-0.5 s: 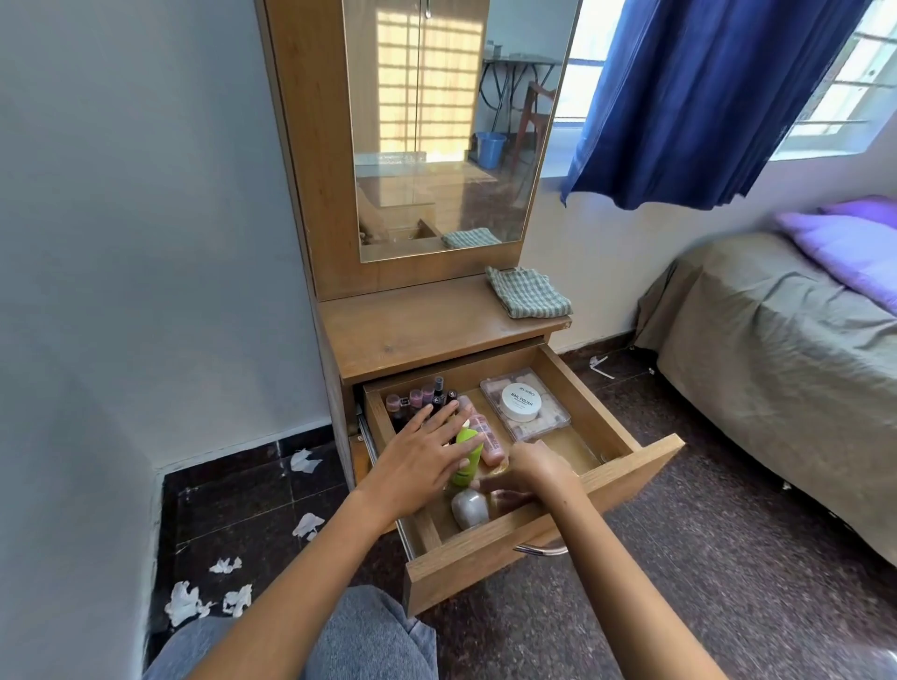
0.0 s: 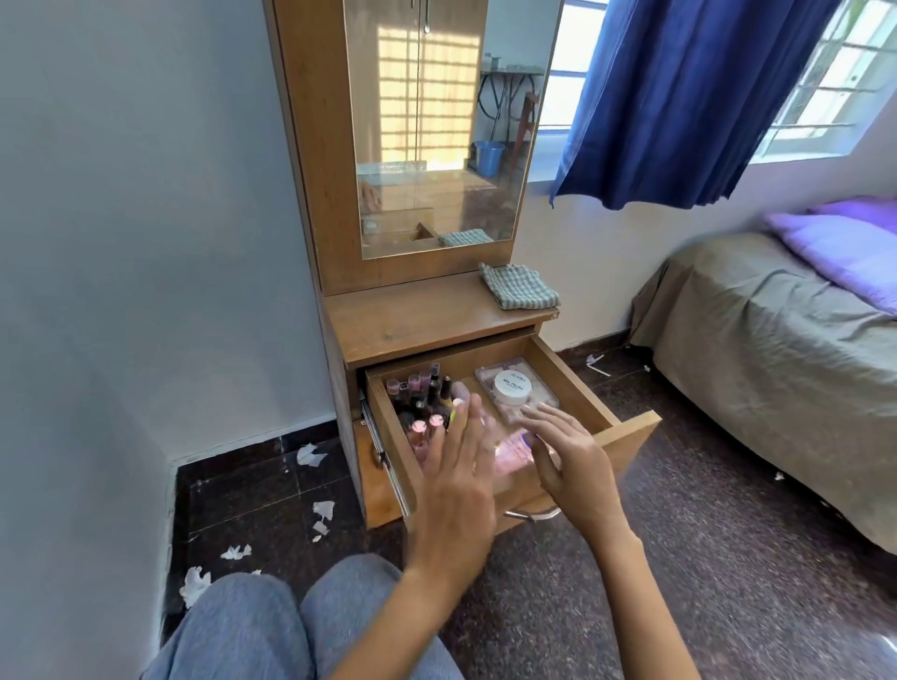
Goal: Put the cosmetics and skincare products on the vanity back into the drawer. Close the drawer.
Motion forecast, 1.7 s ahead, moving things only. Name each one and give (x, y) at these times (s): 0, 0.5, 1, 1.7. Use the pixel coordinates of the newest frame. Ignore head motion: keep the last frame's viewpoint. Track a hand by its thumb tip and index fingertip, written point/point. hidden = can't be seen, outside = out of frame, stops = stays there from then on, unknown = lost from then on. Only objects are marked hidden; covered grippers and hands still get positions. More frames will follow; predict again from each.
wooden drawer: (507, 440) (502, 453) (489, 422) (458, 377)
left hand: (487, 464)/(490, 413) (510, 595)/(488, 512) (478, 532)/(464, 464) (437, 431)/(426, 384)
right hand: (534, 439)/(521, 416) (522, 534)/(540, 486) (492, 488)/(512, 443) (453, 417)/(468, 377)

